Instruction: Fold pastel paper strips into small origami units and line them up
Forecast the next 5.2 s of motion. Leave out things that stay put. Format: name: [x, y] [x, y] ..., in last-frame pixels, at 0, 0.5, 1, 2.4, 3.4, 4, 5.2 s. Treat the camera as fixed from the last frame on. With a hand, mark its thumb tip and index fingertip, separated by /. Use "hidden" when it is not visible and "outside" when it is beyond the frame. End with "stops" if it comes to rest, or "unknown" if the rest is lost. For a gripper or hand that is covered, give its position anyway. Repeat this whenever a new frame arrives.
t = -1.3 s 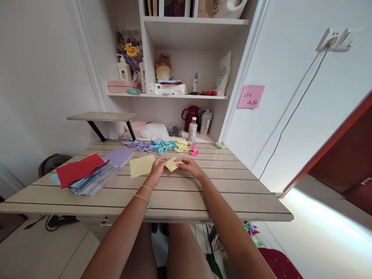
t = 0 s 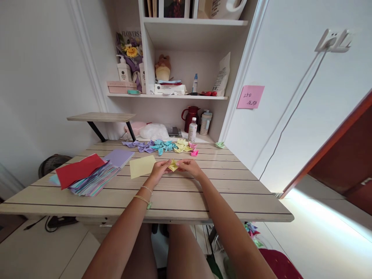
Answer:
left hand: [172, 162]/[173, 163] [176, 168]/[175, 164] [173, 167]/[172, 162] [174, 165]/[172, 161] [177, 171]/[177, 166] [176, 170]/[177, 166] [172, 165]/[171, 161]
right hand: [178, 166]/[176, 165] [177, 164]/[178, 165] [179, 165]/[178, 162] [181, 160]/[182, 165] [178, 163]/[177, 163] [181, 160]/[179, 158] [178, 164]/[177, 162]

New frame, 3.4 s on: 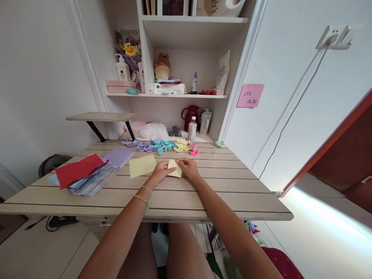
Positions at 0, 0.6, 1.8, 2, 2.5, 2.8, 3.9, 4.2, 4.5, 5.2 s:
yellow folded origami paper: [174, 168] [176, 166] [173, 162] [173, 162] [176, 160] [176, 161] [175, 164] [176, 168] [172, 162] [174, 163]
left hand: [176, 170]/[176, 165] [175, 169]/[176, 165] [172, 165]/[170, 160] [172, 166]/[170, 161] [172, 164]/[171, 164] [174, 166]/[171, 161] [174, 169]/[176, 168] [176, 170]/[177, 169] [172, 164]/[172, 164] [172, 164]/[171, 165]

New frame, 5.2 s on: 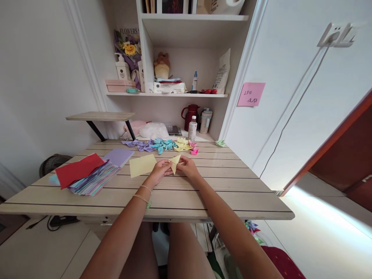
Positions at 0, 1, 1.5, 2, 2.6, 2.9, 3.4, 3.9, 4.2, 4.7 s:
right hand: [176, 166]/[174, 159] [177, 161]/[176, 165] [176, 164]/[176, 165] [175, 167]/[174, 165] [181, 158]/[180, 160] [179, 162]/[179, 160] stops

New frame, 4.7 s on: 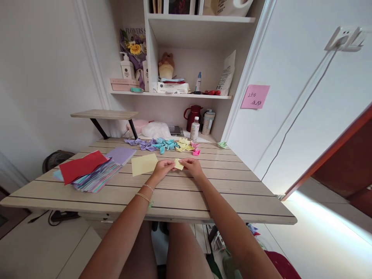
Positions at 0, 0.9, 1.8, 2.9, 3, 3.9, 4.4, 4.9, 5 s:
left hand: [176, 165]/[175, 165] [177, 167]/[177, 164] [173, 161]/[171, 161] [174, 163]/[174, 160] [174, 163]/[174, 160] [175, 163]/[174, 160] [177, 167]/[176, 166] [179, 172]/[176, 170] [178, 172]/[176, 170]

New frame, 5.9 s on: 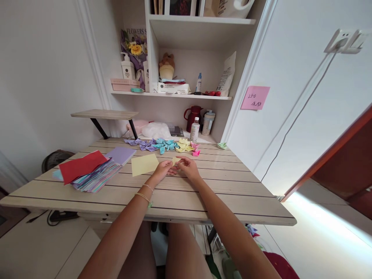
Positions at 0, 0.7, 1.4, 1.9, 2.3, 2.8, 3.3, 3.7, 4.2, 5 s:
left hand: [175, 163]/[175, 165] [175, 164]/[176, 168] [179, 168]/[178, 173] [176, 167]/[177, 167] [174, 166]/[175, 163] [173, 162]/[174, 161] [177, 169]/[171, 162] [175, 164]/[174, 163] [176, 165]/[177, 164] [175, 166]/[176, 167]
right hand: [177, 164]/[176, 158] [179, 165]/[175, 159] [179, 166]/[175, 164] [178, 164]/[177, 162] [176, 165]/[176, 163] [176, 165]/[175, 162] [177, 164]/[177, 164] [178, 164]/[176, 162] [178, 166]/[177, 163] [177, 167]/[177, 169]

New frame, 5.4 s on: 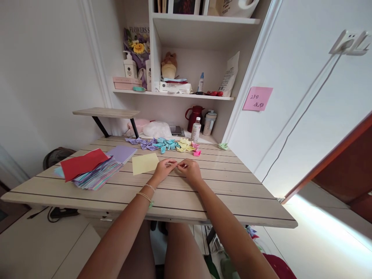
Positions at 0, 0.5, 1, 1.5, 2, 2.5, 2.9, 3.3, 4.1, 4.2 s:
yellow folded origami paper: [178, 164] [176, 166] [175, 166] [174, 166] [174, 167] [173, 167] [173, 169] [174, 167] [176, 162] [177, 163]

